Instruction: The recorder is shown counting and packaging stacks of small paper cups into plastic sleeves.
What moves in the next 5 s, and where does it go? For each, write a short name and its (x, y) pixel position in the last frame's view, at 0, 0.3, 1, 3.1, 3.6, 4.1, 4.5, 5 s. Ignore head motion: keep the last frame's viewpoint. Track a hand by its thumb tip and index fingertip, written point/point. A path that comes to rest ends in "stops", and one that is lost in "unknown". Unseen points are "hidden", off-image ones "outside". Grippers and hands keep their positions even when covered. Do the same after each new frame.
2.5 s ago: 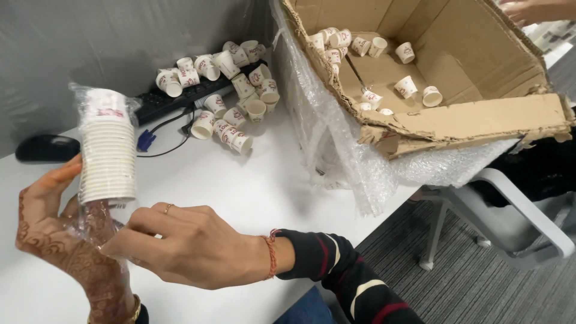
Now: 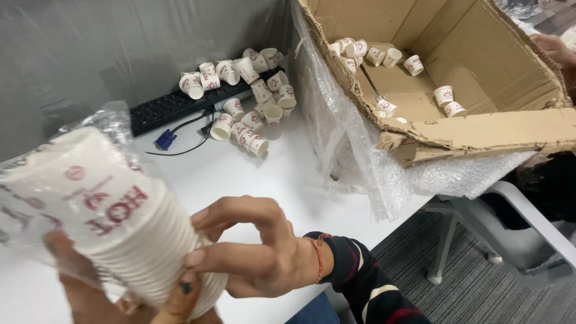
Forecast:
plastic-sleeved stack of paper cups: (121, 221) (167, 200) outside outside stops
small printed paper cup: (256, 145) (256, 145) (256, 145) (256, 145) (256, 145) (256, 145) (274, 141) (229, 218)
right hand: (192, 272)/(190, 254) (196, 251)/(215, 222) (205, 226)/(189, 196) unknown

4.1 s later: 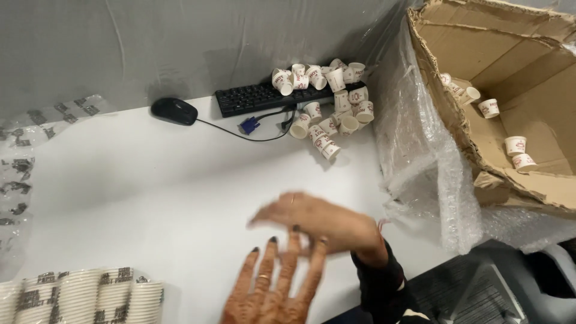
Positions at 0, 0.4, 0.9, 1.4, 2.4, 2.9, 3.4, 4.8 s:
short stack of paper cups: hidden hidden hidden (242, 301) (270, 234) (271, 201) (269, 198) (257, 197)
small printed paper cup: (328, 149) (323, 142) (278, 206) (277, 181) (280, 189) (275, 180) (273, 194) hidden
left hand: outside/(304, 288) (281, 273)/(270, 214) (273, 191)/(266, 176) (262, 199)/(250, 186) (269, 221)/(270, 215) (263, 189)/(261, 187) (259, 182)/(255, 177) (231, 181)/(240, 175)
right hand: (274, 250)/(254, 221) (312, 143)/(323, 128) (266, 208)/(278, 184) (269, 182)/(275, 163) (268, 188)/(269, 172) (275, 179)/(275, 162) (271, 197)/(288, 184) (259, 199)/(265, 184)

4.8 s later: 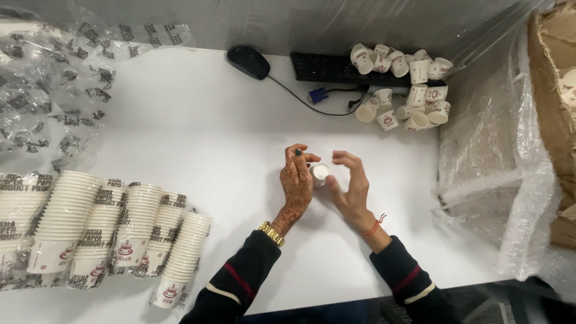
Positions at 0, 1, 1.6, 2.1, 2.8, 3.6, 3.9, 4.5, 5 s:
short stack of paper cups: (319, 175) (322, 179) (328, 174) (321, 167) (322, 171) (325, 177) (325, 172) (326, 160) (327, 159)
small printed paper cup: (388, 120) (335, 177) hidden hidden hidden hidden hidden hidden hidden
small printed paper cup: (417, 121) (417, 121) (417, 121) (416, 121) (338, 156) (369, 154) (344, 171) hidden hidden
left hand: (299, 151)/(306, 148) (317, 159)/(316, 158) (325, 161)/(320, 157) (335, 166)/(320, 157) (328, 164)/(322, 136) (325, 165)/(306, 146) (323, 164)/(306, 151) (322, 161)/(317, 144) (336, 165)/(330, 146)
right hand: (322, 177)/(331, 163) (333, 181)/(341, 165) (342, 173)/(348, 151) (404, 125)/(414, 126) (333, 166)/(344, 156) (368, 164)/(379, 144) (341, 176)/(348, 157) (320, 174)/(333, 142) (325, 177)/(333, 141)

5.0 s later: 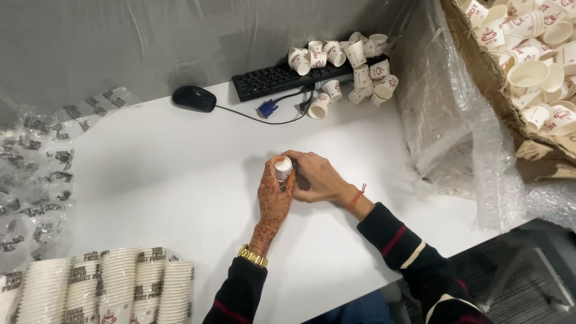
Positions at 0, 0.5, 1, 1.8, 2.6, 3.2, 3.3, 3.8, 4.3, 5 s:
nested paper cups: (320, 106) (320, 113) (309, 140) (281, 175) (307, 193) (321, 166) (322, 165) (327, 161) (309, 175) (302, 153)
small printed paper cup: hidden hidden hidden hidden (276, 179) (274, 169) (284, 167) hidden hidden hidden
small printed paper cup: hidden hidden hidden hidden hidden (310, 144) (308, 146) (309, 142) (283, 169) hidden
left hand: (296, 173)/(285, 158) (301, 178)/(289, 163) (306, 182)/(280, 152) (266, 182)/(258, 162) (271, 189)/(261, 167) (281, 175)/(259, 159) (291, 172)/(272, 154) (296, 180)/(287, 153) (294, 175)/(277, 152) (298, 179)/(277, 149)
right hand: (289, 187)/(285, 152) (314, 129)/(324, 108) (311, 147)/(315, 136) (290, 187)/(291, 171) (287, 198)/(291, 184) (324, 149)/(317, 150) (323, 147)/(315, 148) (322, 140)/(316, 144) (296, 166)/(291, 163) (302, 155)/(300, 147)

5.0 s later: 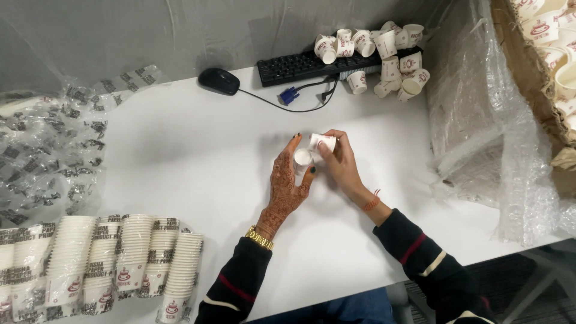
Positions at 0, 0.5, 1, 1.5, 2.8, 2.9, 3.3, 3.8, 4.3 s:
short stack of paper cups: (301, 164) (306, 163) (306, 163) (306, 163) (308, 165) (309, 165) (314, 165) (314, 164) (311, 161)
nested paper cups: (322, 144) (306, 169) (303, 175) (320, 150) (308, 158) (309, 157) hidden hidden hidden
small printed paper cup: hidden hidden (289, 175) (294, 158) hidden hidden hidden hidden hidden
small printed paper cup: (409, 89) (409, 89) (409, 89) (409, 89) (409, 89) (409, 89) (409, 89) (409, 89) (417, 79)
left hand: (315, 169)/(297, 138) (306, 172)/(297, 142) (292, 181)/(285, 163) (298, 160)/(287, 145) (320, 170)/(298, 141) (320, 173)/(299, 140) (324, 175)/(311, 144) (325, 172)/(312, 150) (322, 168)/(310, 150)
right hand: (321, 146)/(321, 138) (301, 184)/(314, 160) (300, 191)/(315, 169) (326, 154)/(325, 143) (306, 168)/(308, 147) (306, 166)/(310, 147) (308, 176)/(305, 153) (400, 96)/(443, 70) (409, 81)/(428, 69)

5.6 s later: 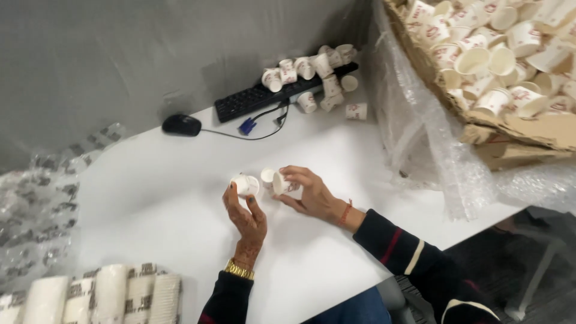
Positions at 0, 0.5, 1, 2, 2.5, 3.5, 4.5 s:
short stack of paper cups: (267, 180) (267, 180) (272, 182) (266, 187) (271, 189) (275, 191) (283, 196)
small printed paper cup: (285, 184) (276, 176) (269, 178) hidden hidden hidden hidden
small printed paper cup: (245, 186) (252, 176) (251, 181) hidden hidden hidden hidden
small printed paper cup: (356, 112) (356, 112) (356, 112) (356, 112) (341, 105) (308, 157) (292, 191)
left hand: (252, 195)/(236, 184) (253, 187)/(238, 170) (257, 189)/(239, 174) (277, 196)/(261, 169) (285, 199)/(270, 176) (291, 201)/(278, 178) (291, 204)/(277, 179)
right hand: (276, 202)/(286, 178) (274, 188)/(279, 165) (269, 193)/(269, 166) (339, 121)/(359, 90) (333, 120)/(349, 91) (308, 161)/(310, 143) (276, 211)/(290, 194)

